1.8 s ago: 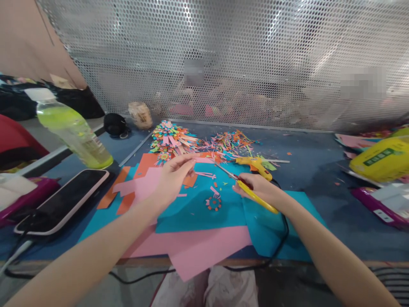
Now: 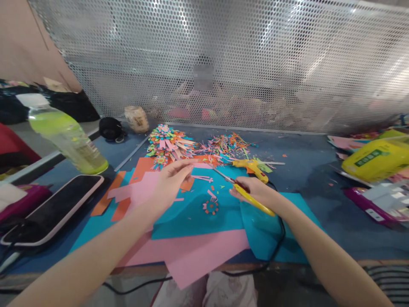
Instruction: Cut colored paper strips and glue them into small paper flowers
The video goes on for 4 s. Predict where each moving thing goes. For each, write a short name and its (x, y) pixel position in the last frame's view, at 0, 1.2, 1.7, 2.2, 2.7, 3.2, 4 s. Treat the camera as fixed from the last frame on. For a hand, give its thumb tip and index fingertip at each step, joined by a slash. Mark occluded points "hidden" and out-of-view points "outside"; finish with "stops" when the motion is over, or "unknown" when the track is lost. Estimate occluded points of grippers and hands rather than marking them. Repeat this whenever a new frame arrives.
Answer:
small pink paper strip: (201, 165) (202, 165) (195, 169) (200, 173) stops
left hand: (193, 167)/(196, 162) (195, 167)/(197, 160) (201, 170)/(196, 160) (202, 173)/(198, 162) stops

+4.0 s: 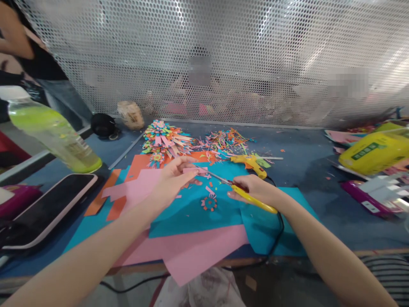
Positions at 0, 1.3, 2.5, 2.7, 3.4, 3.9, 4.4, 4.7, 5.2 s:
yellow and red handled scissors: (237, 187) (237, 188) (236, 189) (235, 189) (235, 189) (236, 189) (235, 189) (237, 187) (237, 177)
small pink paper strip: (197, 171) (194, 167) (195, 168) (196, 168) (195, 168) (195, 169) (194, 169) (190, 163) (194, 164)
left hand: (199, 170)/(195, 163) (190, 161)/(191, 158) (191, 162)/(192, 161) (192, 163)/(193, 161) (192, 163)/(193, 161) (192, 162)/(192, 161) (192, 163)/(193, 161) (188, 158)/(188, 156) (195, 165)/(193, 163)
right hand: (228, 195)/(243, 194) (229, 197)/(241, 196) (229, 197)/(241, 197) (228, 197)/(241, 197) (228, 197)/(241, 197) (228, 198)/(242, 197) (228, 199)/(244, 197) (229, 195)/(244, 193) (227, 183)/(238, 184)

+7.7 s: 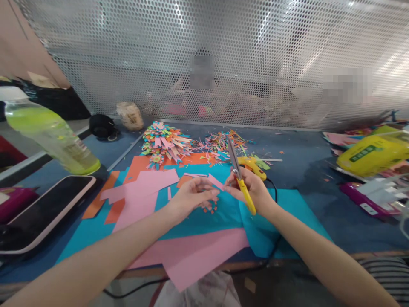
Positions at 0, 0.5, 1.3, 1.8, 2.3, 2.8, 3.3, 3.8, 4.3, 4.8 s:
yellow and red handled scissors: (240, 178) (236, 186) (234, 191) stops
small pink paper strip: (216, 182) (203, 173) (195, 167) (195, 167) (195, 167) (195, 167) (196, 167) (198, 168) (198, 169) (201, 172)
left hand: (220, 192)/(217, 186) (207, 178)/(208, 182) (198, 171)/(200, 173) (200, 172)/(201, 174) (200, 172)/(201, 174) (200, 171)/(201, 174) (197, 169)/(199, 173) (198, 170)/(199, 174) (199, 170)/(200, 175) (200, 173)/(201, 178)
right hand: (222, 191)/(231, 182) (224, 193)/(231, 187) (223, 200)/(231, 197) (223, 200)/(230, 197) (224, 201)/(233, 198) (223, 199)/(238, 197) stops

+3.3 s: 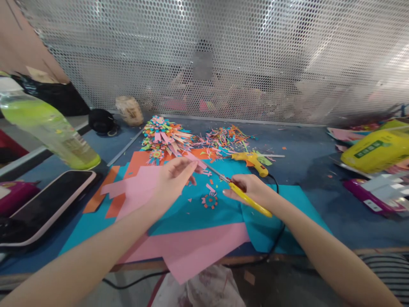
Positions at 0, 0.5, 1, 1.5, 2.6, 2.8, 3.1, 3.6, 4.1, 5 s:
small pink paper strip: (196, 162) (198, 163) (198, 164) (201, 167) (206, 168) (205, 168) (207, 170) (206, 171) (209, 175) (205, 170)
left hand: (197, 163)/(199, 168) (198, 165)/(200, 169) (199, 165)/(201, 170) (201, 168)/(201, 173) (204, 169)/(206, 174) (205, 169)/(206, 174) (206, 171)/(208, 178) (207, 172)/(209, 177) (209, 176)/(209, 181) (206, 173)/(204, 177)
right hand: (224, 194)/(240, 192) (223, 195)/(238, 193) (224, 195)/(239, 193) (223, 194)/(238, 193) (222, 194)/(238, 194) (222, 195)/(239, 195) (222, 195)/(239, 195) (221, 195)/(238, 195) (223, 188)/(241, 188) (226, 185)/(234, 181)

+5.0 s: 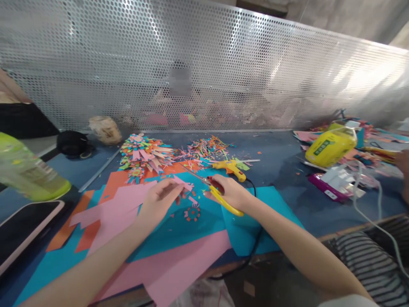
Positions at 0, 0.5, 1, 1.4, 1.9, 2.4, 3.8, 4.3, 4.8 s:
yellow and red handled scissors: (214, 189) (212, 192) (209, 196) (211, 195) (214, 187) (217, 181) (220, 184) stops
small pink paper strip: (183, 183) (175, 177) (178, 180) (174, 177) (177, 182) (178, 199) hidden hidden hidden
left hand: (183, 187)/(183, 191) (175, 179)/(175, 183) (177, 182)/(179, 186) (175, 180)/(176, 184) (182, 185)/(177, 185) (174, 197)/(184, 199) (186, 194)/(191, 176) (181, 198)/(188, 179) (180, 199)/(188, 177)
right hand: (205, 196)/(213, 190) (205, 198)/(214, 196) (202, 202)/(212, 201) (204, 200)/(215, 201) (209, 190)/(221, 191) (217, 187)/(224, 178) (200, 195)/(195, 184) (195, 193)/(191, 185) (197, 196)/(189, 192)

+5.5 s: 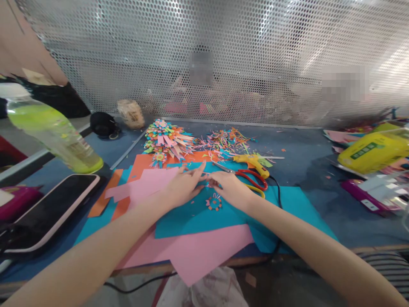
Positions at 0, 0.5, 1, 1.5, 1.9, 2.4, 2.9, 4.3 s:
left hand: (202, 186)/(209, 165) (201, 185)/(207, 164) (204, 184)/(210, 165) (202, 184)/(210, 164) (202, 179)/(210, 161) (204, 185)/(215, 168) (204, 183)/(211, 159) (181, 180)/(187, 173)
right hand: (213, 184)/(209, 184) (210, 183)/(205, 184) (217, 176)/(210, 174) (212, 187)/(210, 188) (214, 182)/(209, 182) (215, 185)/(210, 184) (214, 184)/(207, 179) (233, 160)/(230, 162)

